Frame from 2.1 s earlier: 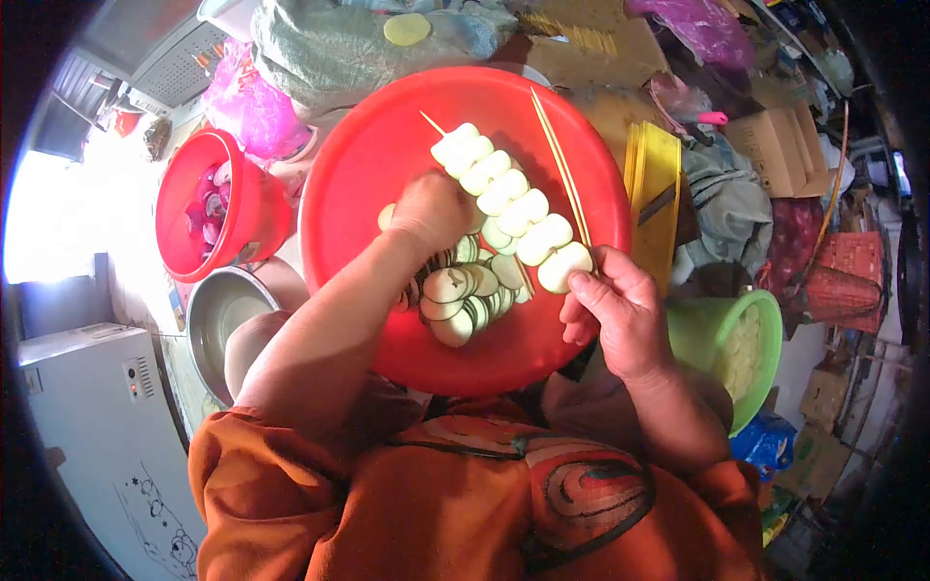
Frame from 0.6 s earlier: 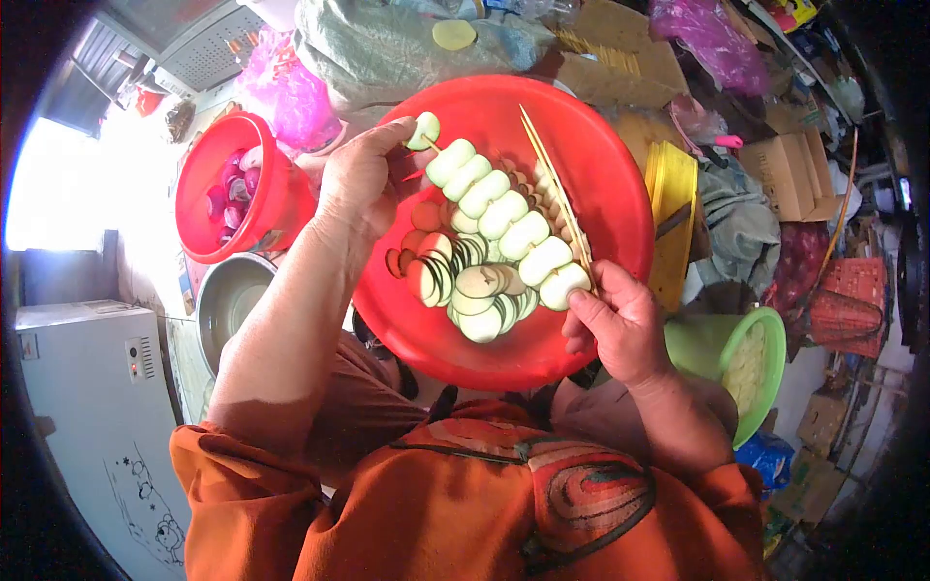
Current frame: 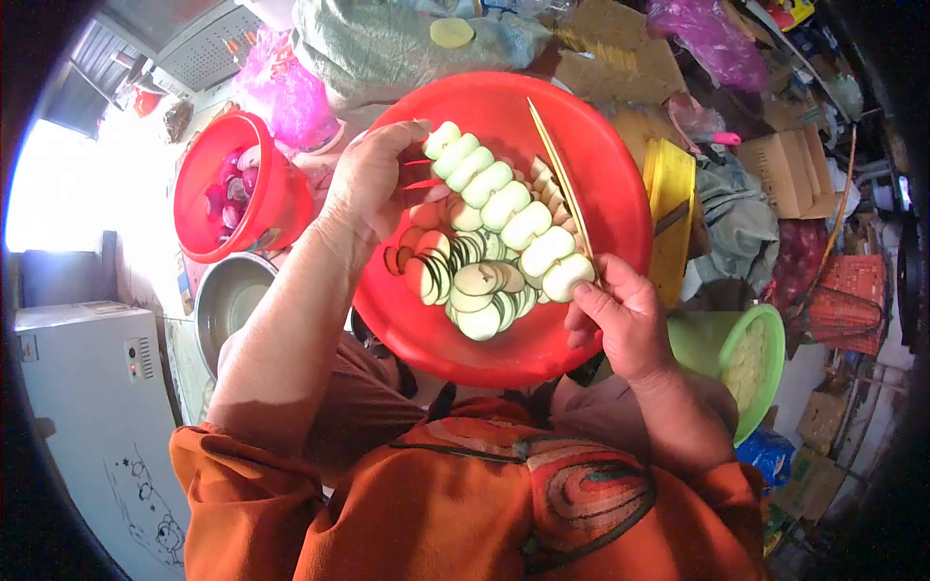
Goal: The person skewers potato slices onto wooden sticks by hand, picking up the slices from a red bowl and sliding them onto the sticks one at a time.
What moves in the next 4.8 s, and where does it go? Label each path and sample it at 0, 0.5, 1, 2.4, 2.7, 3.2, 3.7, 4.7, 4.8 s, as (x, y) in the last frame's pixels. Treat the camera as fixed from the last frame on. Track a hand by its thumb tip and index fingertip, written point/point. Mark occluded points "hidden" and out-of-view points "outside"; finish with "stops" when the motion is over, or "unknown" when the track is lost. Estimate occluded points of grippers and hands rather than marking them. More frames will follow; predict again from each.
wooden skewer loaded with slices: (506, 206) (558, 187) (586, 202) (569, 207) stops
wooden skewer: (557, 177) (611, 168) (624, 181) (581, 205) (578, 205) (546, 219) (530, 227) (540, 212) (530, 199)
wooden skewer: (562, 174) (615, 165) (630, 179) (587, 201) (583, 199) (556, 200) (550, 207) (578, 194) (579, 194)
potato slice: (442, 139) (517, 127) (551, 160) hidden hidden hidden hidden hidden hidden
potato slice: hidden hidden hidden hidden (533, 231) (472, 153) (463, 152) (544, 217) (523, 187)
left hand: (420, 120)/(433, 128) (464, 159)/(467, 169) (504, 195)/(503, 195) (524, 239)/(517, 227) (528, 230)/(520, 221) (454, 147)/(462, 141) (444, 141)/(458, 132) (529, 186)/(536, 196) (511, 163)/(519, 172)
right hand: (581, 281)/(570, 278) (618, 260)/(609, 261) (631, 252)/(629, 253) (622, 277)/(613, 266) (619, 280)/(610, 269) (595, 288)/(568, 282) (585, 292)/(571, 282) (591, 279)/(586, 275) (596, 278)/(589, 276)

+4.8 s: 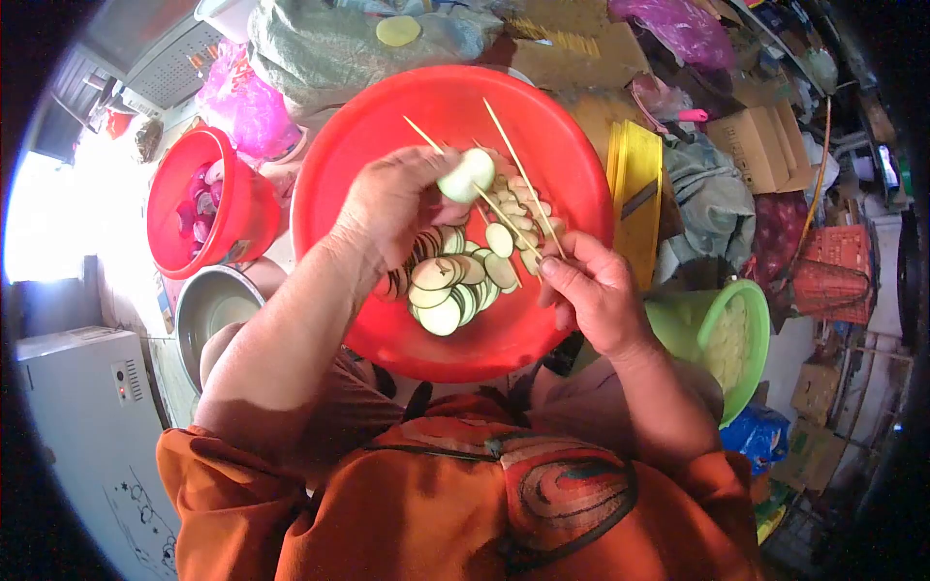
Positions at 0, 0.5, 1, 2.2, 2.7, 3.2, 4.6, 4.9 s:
wooden skewer: (474, 187) (490, 174) (511, 170) (430, 205) (431, 204) (435, 195) (424, 203) (429, 209)
wooden skewer: (525, 177) (540, 167) (562, 161) (488, 181) (485, 181) (488, 173) (482, 181) (482, 181)
potato slice: (466, 176) (548, 249) (566, 243) (520, 277) (512, 275) (511, 264) (512, 277) (513, 277)
potato slice: hidden hidden hidden (360, 144) (463, 228) (477, 230) (477, 245) (476, 246)
potato slice: hidden hidden hidden hidden hidden hidden (344, 141) (360, 155)
left hand: (451, 152)/(462, 161) (522, 215)/(531, 222) (492, 237)/(481, 225) (337, 132)/(348, 121) (443, 198)/(456, 206) (437, 262)/(432, 254) (322, 128)/(334, 121) (341, 132)/(353, 133)
right hand: (549, 262)/(542, 260) (556, 259)/(548, 244) (579, 253)/(565, 247) (531, 283)/(520, 273) (523, 282)/(513, 274) (524, 272)/(511, 258) (523, 285)/(514, 278) (523, 285)/(514, 280)

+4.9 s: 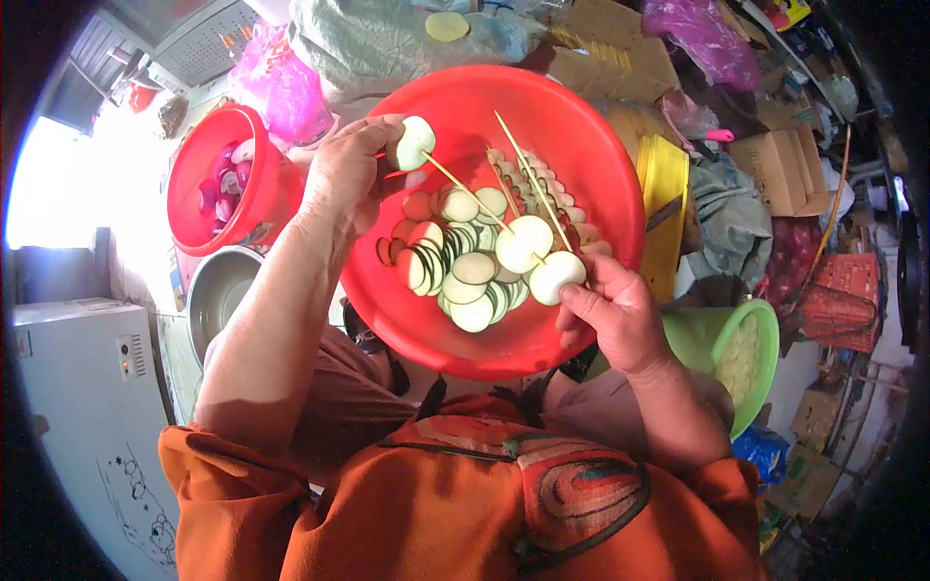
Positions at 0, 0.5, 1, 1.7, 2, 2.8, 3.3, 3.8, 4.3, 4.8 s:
wooden skewer: (480, 203) (492, 199) (508, 191) (509, 195) (504, 197) (485, 199) (489, 203) (498, 200) stops
wooden skewer: (533, 182) (536, 180) (556, 170) (556, 176) (552, 175) (538, 183) (537, 183) (547, 174) stops
potato slice: (557, 277) (553, 273) (568, 261) (568, 267) (565, 266) (560, 278) (559, 278) (562, 268) stops
potato slice: (523, 244) (525, 238) (541, 227) (541, 233) (538, 233) (530, 244) (529, 246) (535, 235) stops
potato slice: (411, 144) (497, 210) (516, 199) (516, 208) (512, 208) (503, 219) stops
potato slice: hidden hidden hidden hidden hidden (402, 123) (426, 137) (485, 184) stops
left hand: (395, 119)/(406, 121) (479, 178)/(486, 189) (486, 217)/(492, 204) (485, 266)/(475, 252) (475, 252)/(475, 241) (390, 104)/(397, 102) (409, 115)/(418, 119) (463, 158)/(468, 165) (490, 264)/(481, 248) (418, 134)/(423, 133)
right hand: (567, 286)/(557, 280) (563, 281)/(552, 274) (578, 270)/(565, 260) (580, 276)/(565, 265) (577, 276)/(562, 264) (572, 285)/(559, 277) (569, 284)/(558, 278) (574, 275)/(559, 268) stops

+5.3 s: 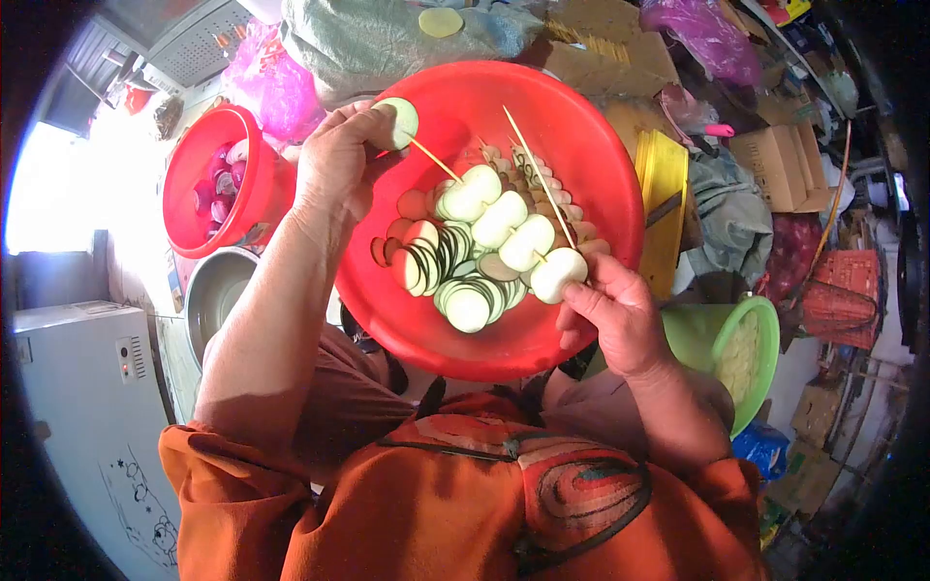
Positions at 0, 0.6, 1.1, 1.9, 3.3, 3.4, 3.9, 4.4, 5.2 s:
wooden skewer: (482, 203) (487, 204) (504, 192) (544, 185) (481, 199) (486, 200) (491, 203) (505, 191) (521, 197)
wooden skewer: (539, 177) (538, 180) (557, 169) (599, 167) (540, 177) (544, 178) (545, 182) (565, 164) (577, 171)
potato slice: (558, 275) (557, 278) (569, 265) (600, 259) (557, 276) (560, 275) (562, 281) (573, 262) (583, 270)
potato slice: (526, 243) (526, 246) (541, 231) (574, 224) (526, 243) (529, 242) (531, 249) (544, 229) (555, 236)
potato slice: (500, 219) (501, 223) (516, 205) (552, 196) (499, 220) (502, 217) (505, 224) (518, 203) (532, 210)
potato slice: (472, 193) (475, 194) (494, 181) (534, 170) (477, 195) (480, 194) (483, 199) (496, 179) (510, 186)
potato slice: (397, 123) (419, 136) (473, 158) (518, 148) (453, 173) (458, 172) (460, 176) (476, 159) (492, 166)
potato slice: hidden hidden hidden hidden (401, 128) (414, 133) (432, 148) (456, 140) (473, 146)
left hand: (376, 110)/(386, 104) (396, 121)/(406, 120) (451, 136)/(463, 145) (509, 264)/(529, 237) (374, 114)/(390, 100) (384, 117)/(403, 103) (413, 121)/(426, 128) (421, 127)/(432, 136) (476, 185)/(475, 196)
right hand: (570, 284)/(556, 274) (567, 285)/(557, 273) (581, 274)/(567, 263) (613, 266)/(598, 259) (571, 283)/(557, 273) (572, 282)/(559, 271) (573, 287)/(561, 272) (587, 272)/(573, 264) (598, 279)/(582, 262)

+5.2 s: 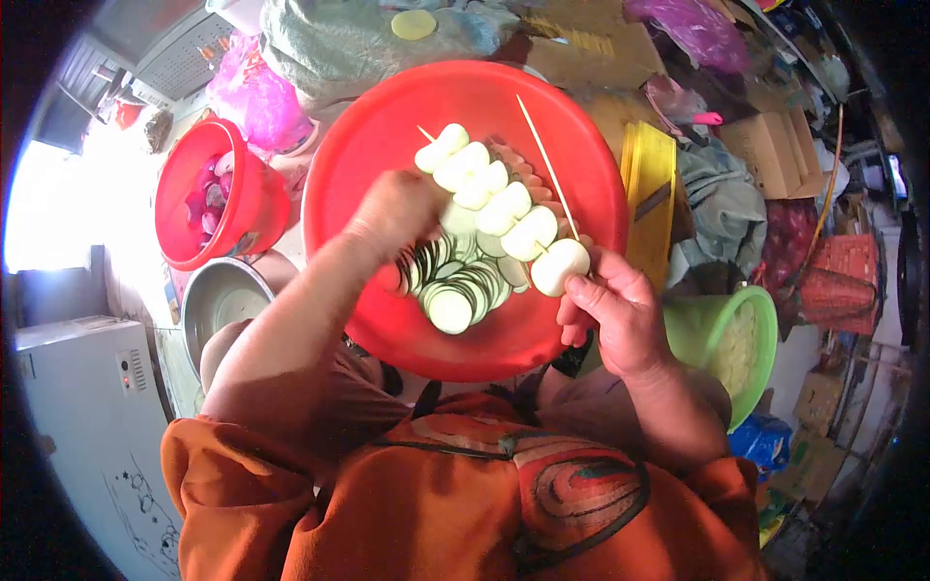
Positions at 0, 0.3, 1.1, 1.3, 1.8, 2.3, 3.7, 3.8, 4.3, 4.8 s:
wooden skewer: (493, 196) (467, 196) (459, 202) (455, 206) (457, 207) (479, 167) (459, 184) (458, 182) (455, 190) (511, 152)
wooden skewer: (549, 167) (528, 174) (521, 176) (515, 182) (511, 186) (536, 149) (509, 165) (508, 163) (502, 168) (564, 132)
potato slice: (559, 267) (547, 275) (540, 279) (535, 282) (530, 282) (540, 251) (524, 264) (523, 262) (524, 265) (571, 224)
potato slice: (529, 234) (515, 242) (508, 246) (504, 251) (500, 251) (515, 214) (504, 240) (503, 238) (502, 242) (552, 198)
potato slice: (504, 209) (486, 218) (479, 225) (475, 228) (474, 228) (489, 185) (484, 220) (483, 218) (482, 224) (534, 179)
potato slice: (481, 186) (464, 193) (454, 201) (452, 206) (452, 204) (474, 157) (467, 197) (466, 195) (463, 201) (517, 158)
potato slice: (462, 167) (441, 170) (431, 179) (429, 184) (432, 181) (452, 134) (450, 175) (449, 174) (444, 182) (502, 139)
potato slice: (442, 148) (420, 150) (409, 160) (406, 165) (414, 163) (438, 114) (436, 146) (435, 145) (424, 161) (484, 119)
potato slice: hidden (392, 129) (395, 135) (392, 141) (407, 144) (425, 98) (403, 119) (399, 118) (412, 136) (467, 100)
left hand: (451, 187)/(452, 197) (369, 117)/(391, 117) (369, 117)/(382, 119) (374, 122)/(388, 129) (384, 132)/(406, 145) (446, 150)/(472, 149) (423, 143)/(435, 138) (420, 141)/(431, 134) (389, 123)/(403, 132) (381, 119)/(389, 128)
right hand: (575, 276)/(559, 260) (561, 283)/(549, 278) (551, 287)/(541, 273) (545, 291)/(536, 275) (539, 290)/(531, 278) (551, 263)/(541, 261) (533, 272)/(524, 270) (533, 273)/(523, 269) (532, 276)/(521, 271) (582, 234)/(573, 238)

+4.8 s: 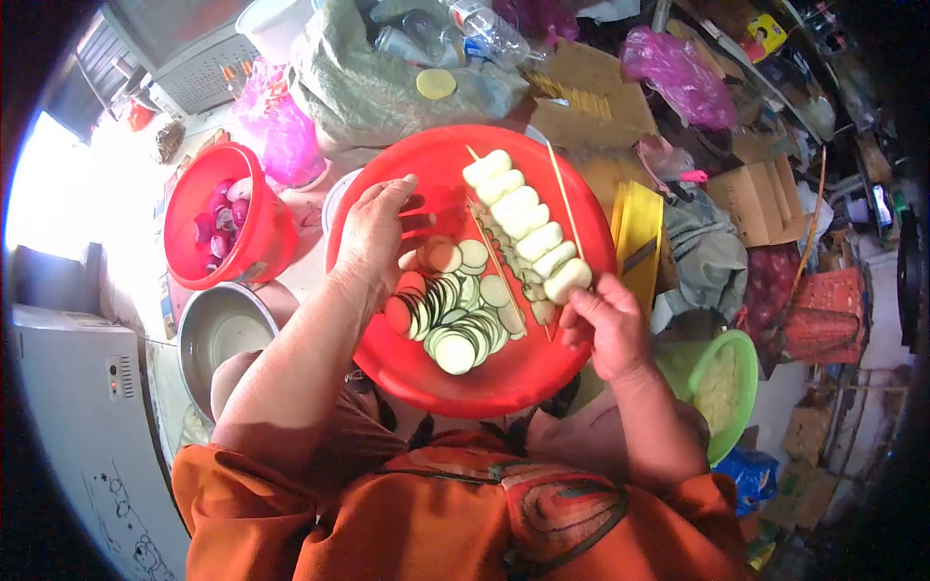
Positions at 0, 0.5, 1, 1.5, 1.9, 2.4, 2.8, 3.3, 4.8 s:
wooden skewer: (520, 216) (547, 241) stops
wooden skewer: (567, 202) (590, 222) (531, 246) (504, 266) (487, 268) (489, 270) (492, 272) (468, 243) (465, 245)
potato slice: (539, 241) (558, 253) hidden hidden hidden hidden hidden hidden hidden
potato slice: (526, 222) (548, 240) hidden hidden hidden hidden hidden hidden hidden
potato slice: (514, 205) (538, 228) hidden hidden hidden hidden hidden hidden hidden
potato slice: (500, 186) (528, 217) hidden hidden hidden hidden hidden hidden hidden
potato slice: (487, 168) (518, 205) hidden hidden hidden hidden hidden hidden hidden
potato slice: hidden hidden hidden hidden (428, 205) (447, 218) (451, 221) (446, 215) (525, 319)
left hand: (411, 179)/(415, 185) (413, 187)/(414, 187) (445, 250)/(440, 242) (448, 236)/(444, 233) (420, 194)/(424, 185) (434, 205)/(440, 201) (439, 205)/(452, 212) (434, 198)/(443, 205) (395, 168)/(398, 156)
right hand: (578, 290)/(570, 293) (594, 285)/(585, 283) (584, 313)/(577, 304) (555, 326)/(542, 321) (538, 332)/(527, 329) (533, 328)/(522, 326) (532, 331)/(519, 331) (528, 316)/(520, 314) (531, 330)/(524, 323)

